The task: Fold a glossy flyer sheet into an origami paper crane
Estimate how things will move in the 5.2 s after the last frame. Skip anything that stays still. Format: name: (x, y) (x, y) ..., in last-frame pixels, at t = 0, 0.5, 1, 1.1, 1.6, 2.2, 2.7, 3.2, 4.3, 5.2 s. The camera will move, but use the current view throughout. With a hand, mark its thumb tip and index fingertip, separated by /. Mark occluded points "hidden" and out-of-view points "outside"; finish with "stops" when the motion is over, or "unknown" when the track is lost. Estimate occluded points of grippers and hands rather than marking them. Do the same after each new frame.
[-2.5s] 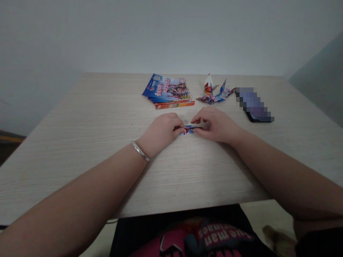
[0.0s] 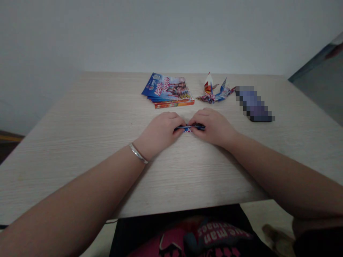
small blue folded flyer: (188, 128) (187, 128) (191, 122) (191, 119) (194, 119) (196, 118) (196, 119) (189, 127) (189, 130) (189, 133)
left hand: (183, 129)/(183, 129) (182, 130)/(181, 133) (185, 133)/(189, 127) (188, 135)/(189, 123) (190, 142)/(188, 122) (189, 137)/(189, 122) (189, 135)/(189, 123) (185, 133)/(190, 131) (186, 133)/(186, 130) (186, 131)/(182, 130)
right hand: (191, 128)/(188, 128) (193, 129)/(191, 131) (195, 125)/(194, 127) (194, 123)/(194, 124) (206, 121)/(206, 124) (206, 116)/(204, 118) (212, 117)/(212, 120) (197, 128)/(189, 124) (195, 129)/(192, 130) (193, 129)/(195, 132)

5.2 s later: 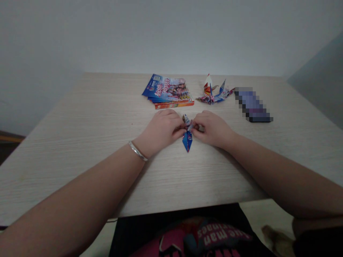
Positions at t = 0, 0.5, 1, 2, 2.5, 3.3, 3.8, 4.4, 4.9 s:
left hand: (185, 131)/(181, 131) (183, 128)/(178, 123) (182, 126)/(181, 118) (183, 126)/(188, 119) (184, 130)/(185, 128) (182, 126)/(181, 128) (182, 129)/(178, 130) (183, 126)/(179, 125) (184, 127)/(181, 122)
right hand: (192, 130)/(194, 132) (189, 126)/(194, 131) (188, 125)/(193, 128) (189, 122)/(189, 115) (192, 126)/(192, 127) (188, 125)/(195, 131) (189, 129)/(191, 130) (187, 125)/(189, 120) (185, 124)/(185, 124)

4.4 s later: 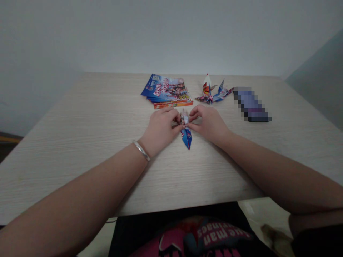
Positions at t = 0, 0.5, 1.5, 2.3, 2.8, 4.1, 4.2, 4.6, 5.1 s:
small blue folded flyer: (185, 130) (185, 131) (187, 132) (190, 130) (187, 128) (189, 125) (188, 123) (188, 121) (188, 120)
left hand: (183, 125)/(179, 124) (184, 126)/(181, 122) (184, 126)/(182, 123) (184, 128)/(184, 117) (183, 126)/(183, 115) (185, 129)/(182, 130) (184, 130)/(181, 131) (186, 128)/(182, 132) (184, 127)/(181, 129)
right hand: (187, 125)/(189, 119) (185, 124)/(185, 123) (187, 127)/(189, 125) (192, 126)/(186, 118) (189, 127)/(185, 122) (192, 127)/(193, 128) (191, 127)/(192, 128) (191, 127)/(193, 130) (190, 124)/(190, 125)

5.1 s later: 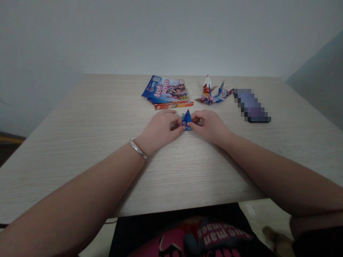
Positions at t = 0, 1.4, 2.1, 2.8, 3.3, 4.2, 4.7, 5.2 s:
left hand: (183, 128)/(179, 130) (181, 126)/(180, 120) (181, 127)/(182, 116) (182, 130)/(182, 130) (182, 129)/(180, 131) (182, 127)/(182, 118) (182, 129)/(183, 127) (180, 126)/(182, 125)
right hand: (189, 125)/(189, 126) (186, 125)/(185, 116) (185, 124)/(182, 120) (192, 130)/(189, 130) (188, 124)/(191, 128) (189, 124)/(190, 125) (188, 126)/(187, 129) (189, 127)/(183, 124)

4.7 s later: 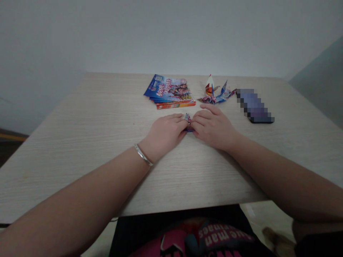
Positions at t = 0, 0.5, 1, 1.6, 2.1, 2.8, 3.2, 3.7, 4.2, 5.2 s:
left hand: (185, 130)/(186, 128) (183, 127)/(185, 126) (186, 129)/(184, 128) (187, 128)/(188, 122) (188, 129)/(187, 126) (188, 130)/(185, 126) (187, 130)/(186, 124) (188, 129)/(185, 117) (185, 128)/(190, 116) (187, 131)/(188, 122)
right hand: (191, 128)/(190, 131) (192, 129)/(186, 125) (190, 125)/(196, 129) (188, 126)/(193, 128) (188, 126)/(194, 127) (190, 129)/(194, 126) (191, 130)/(194, 127) (192, 129)/(192, 121) (193, 126)/(194, 126) (191, 125)/(195, 121)

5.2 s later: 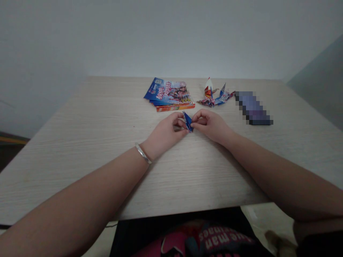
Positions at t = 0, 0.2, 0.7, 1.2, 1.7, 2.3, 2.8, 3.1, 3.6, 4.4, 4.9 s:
small blue folded flyer: (188, 123) (188, 122) (186, 124) (188, 128) (188, 129) (189, 130) (187, 133) (186, 133) (188, 128) (188, 125) (186, 124)
left hand: (187, 132)/(188, 123) (188, 131)/(186, 121) (187, 130)/(187, 121) (187, 132)/(186, 125) (186, 132)/(186, 129) (188, 129)/(187, 131) (187, 125)/(184, 133) (186, 121)/(182, 131) (187, 130)/(184, 130) (188, 131)/(186, 133) (186, 132)/(184, 135)
right hand: (190, 127)/(194, 122) (189, 129)/(191, 125) (190, 131)/(191, 128) (192, 132)/(193, 132) (192, 132)/(191, 131) (190, 133)/(195, 135) (187, 133)/(194, 137) (186, 133)/(192, 135) (188, 131)/(191, 129) (187, 132)/(194, 129) (188, 134)/(192, 129)

